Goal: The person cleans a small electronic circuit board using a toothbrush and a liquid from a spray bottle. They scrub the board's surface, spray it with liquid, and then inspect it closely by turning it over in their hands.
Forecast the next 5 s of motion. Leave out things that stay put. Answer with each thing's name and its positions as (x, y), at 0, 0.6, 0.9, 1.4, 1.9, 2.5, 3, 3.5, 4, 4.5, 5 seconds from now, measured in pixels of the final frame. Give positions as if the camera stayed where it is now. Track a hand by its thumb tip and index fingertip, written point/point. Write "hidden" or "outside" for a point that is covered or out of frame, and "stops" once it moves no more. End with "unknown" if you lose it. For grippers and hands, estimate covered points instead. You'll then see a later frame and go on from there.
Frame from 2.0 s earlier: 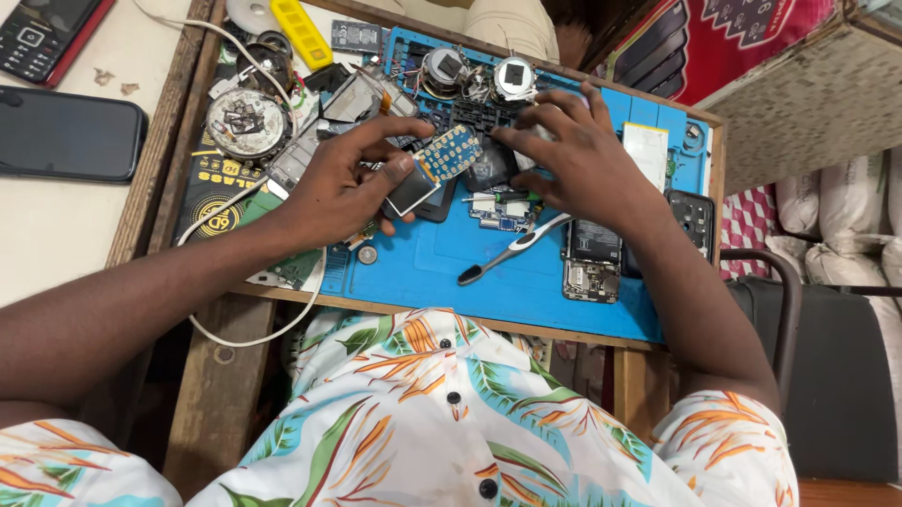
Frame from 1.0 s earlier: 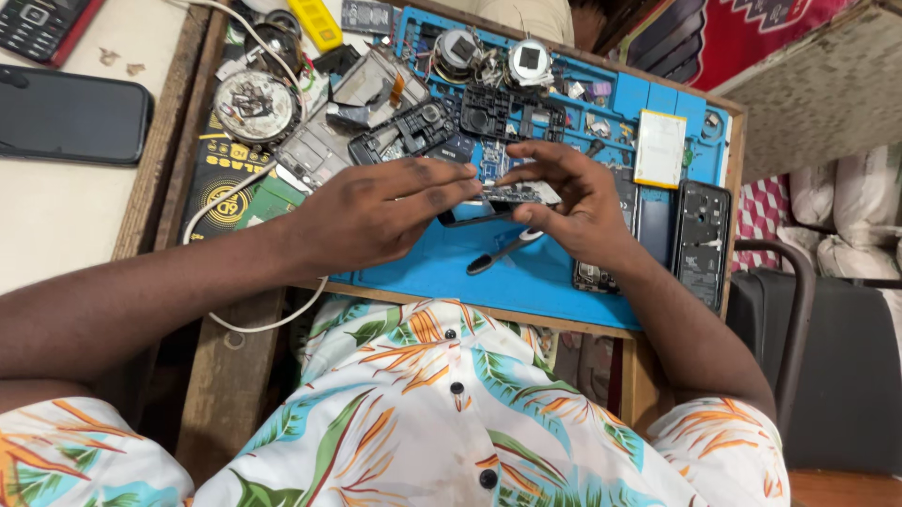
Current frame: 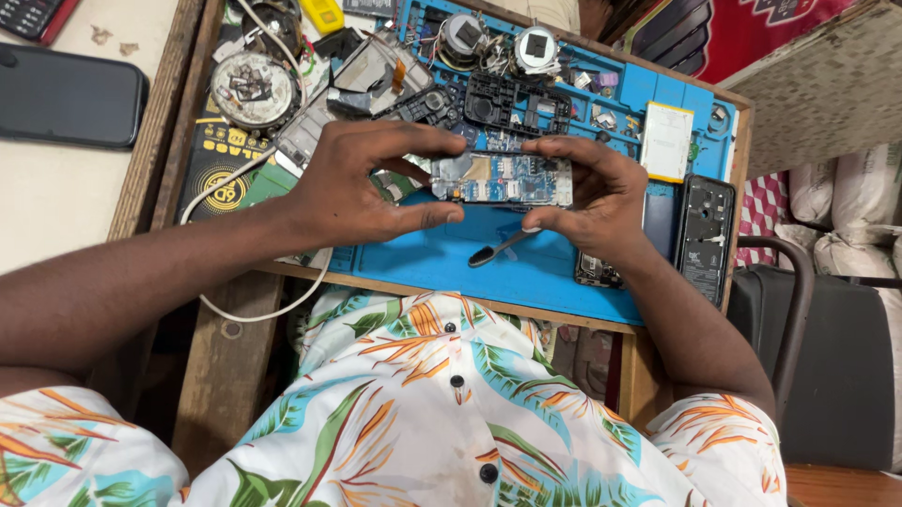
small blue phone circuit board with screen: (502, 180) (503, 181) (503, 183) (502, 187) (503, 186) (512, 187) (512, 188) (506, 188) (498, 191) (492, 224) (492, 232)
black phone front housing: hidden hidden hidden hidden hidden (512, 194) (506, 193) (501, 192) (496, 191) (490, 221) (490, 228)
left hand: (453, 217)/(462, 143) (447, 210)/(458, 145) (445, 200)/(453, 146) (449, 222)/(454, 174) (448, 219)/(449, 180) (455, 208)/(453, 189) (448, 233)/(455, 184) (453, 226)/(469, 173) (451, 213)/(469, 147) (457, 223)/(471, 176) (457, 217)/(475, 178)
right hand: (531, 222)/(545, 148) (526, 229)/(540, 153) (524, 230)/(539, 155) (522, 230)/(534, 154) (525, 235)/(539, 155) (533, 195)/(521, 157) (534, 226)/(535, 161) (527, 233)/(534, 161) (503, 219)/(502, 173) (504, 245)/(495, 214) (506, 223)/(500, 204)

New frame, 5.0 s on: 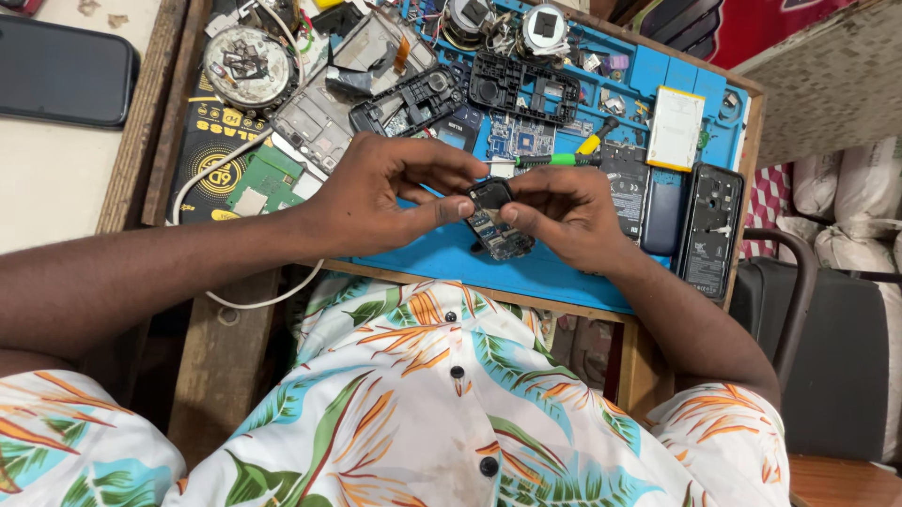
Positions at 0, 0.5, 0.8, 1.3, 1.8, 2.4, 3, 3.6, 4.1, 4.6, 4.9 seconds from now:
small blue phone circuit board with screen: (498, 223) (492, 231) (489, 228) (488, 201) (487, 209) (488, 210) (487, 217) (483, 224) (476, 238) (472, 252) (480, 245)
black phone front housing: (496, 218) (491, 225) (489, 222) (490, 195) (489, 204) (490, 205) (489, 213) (485, 219) (477, 234) (474, 248) (481, 241)
left hand: (463, 207)/(482, 167) (473, 230)/(484, 177) (476, 226)/(473, 214) (473, 229)/(482, 197) (471, 262)/(489, 200) (471, 258)/(487, 219) (474, 245)/(490, 228) (473, 226)/(474, 243) (483, 226)/(480, 234) (476, 208)/(476, 225) (474, 205)/(486, 213)
right hand: (511, 214)/(506, 194) (511, 195)/(506, 183) (510, 189)/(504, 180) (511, 202)/(512, 159) (514, 187)/(507, 166) (516, 190)/(514, 151) (518, 188)/(516, 161) (517, 190)/(513, 168) (513, 207)/(505, 185) (502, 222)/(498, 209) (512, 208)/(507, 197)

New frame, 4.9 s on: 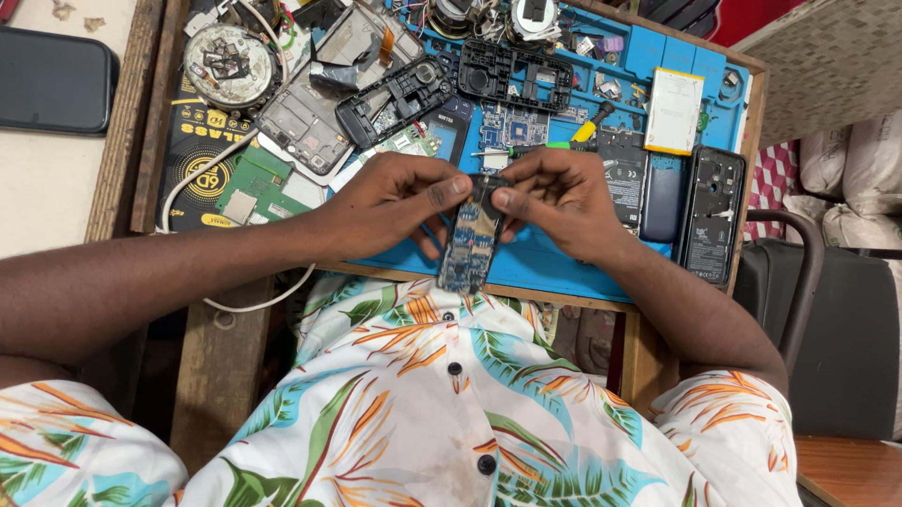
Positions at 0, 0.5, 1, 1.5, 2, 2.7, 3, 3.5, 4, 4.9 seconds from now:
small blue phone circuit board with screen: (472, 237) (406, 88) (344, 42) (346, 38) (374, 44) (400, 74) (399, 79) (433, 141) (453, 186) (455, 181)
black phone front housing: (474, 232) (408, 79) (344, 36) (346, 34) (374, 38) (395, 67) (394, 72) (436, 134) (456, 180) hidden
black phone back frame with battery opening: (395, 101) (401, 99) (407, 97) (477, 119) (480, 129) (502, 116) (503, 124) (488, 164) (480, 180) (468, 169)
left hand: (464, 196)/(478, 204) (383, 63)/(393, 54) outside/(329, 24) outside/(341, 28) (343, 9)/(346, 10) (393, 76)/(367, 40) (390, 78)/(365, 44) (433, 132)/(441, 104) (451, 171)/(470, 151) (445, 166)/(464, 134)
right hand: (505, 198)/(500, 187) (526, 160)/(523, 127) (433, 115)/(386, 81) (515, 126)/(493, 93) (486, 164)/(490, 102) (501, 157)/(508, 80) (510, 167)/(516, 83) (525, 158)/(522, 99) (527, 149)/(545, 89) (476, 246)/(485, 97)

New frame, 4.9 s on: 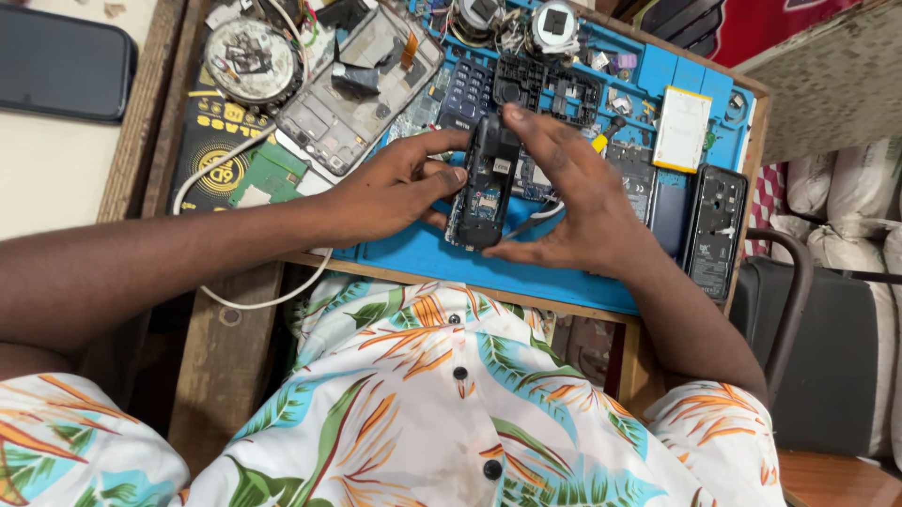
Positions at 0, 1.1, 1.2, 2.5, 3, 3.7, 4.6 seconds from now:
small blue phone circuit board with screen: (468, 190) (471, 180) (470, 179) (459, 197) (440, 186) (443, 196) (468, 197)
black phone front housing: hidden hidden hidden (461, 190) (443, 179) (446, 189) (470, 192)
black phone back frame with battery opening: (489, 182) (494, 172) (492, 172) (596, 123) (578, 136) (471, 198) (477, 189)
left hand: (461, 176)/(478, 144) (461, 174)/(480, 131) (462, 175)/(478, 130) (464, 161)/(467, 151) (454, 148)/(456, 141) (458, 163)/(456, 140) (464, 184)/(481, 138)
right hand: (489, 256)/(510, 113) (494, 236)/(514, 110) (490, 235)/(507, 114) (683, 161)/(573, 58) (637, 207)/(564, 87) (474, 268)/(488, 157) (467, 254)/(500, 147)

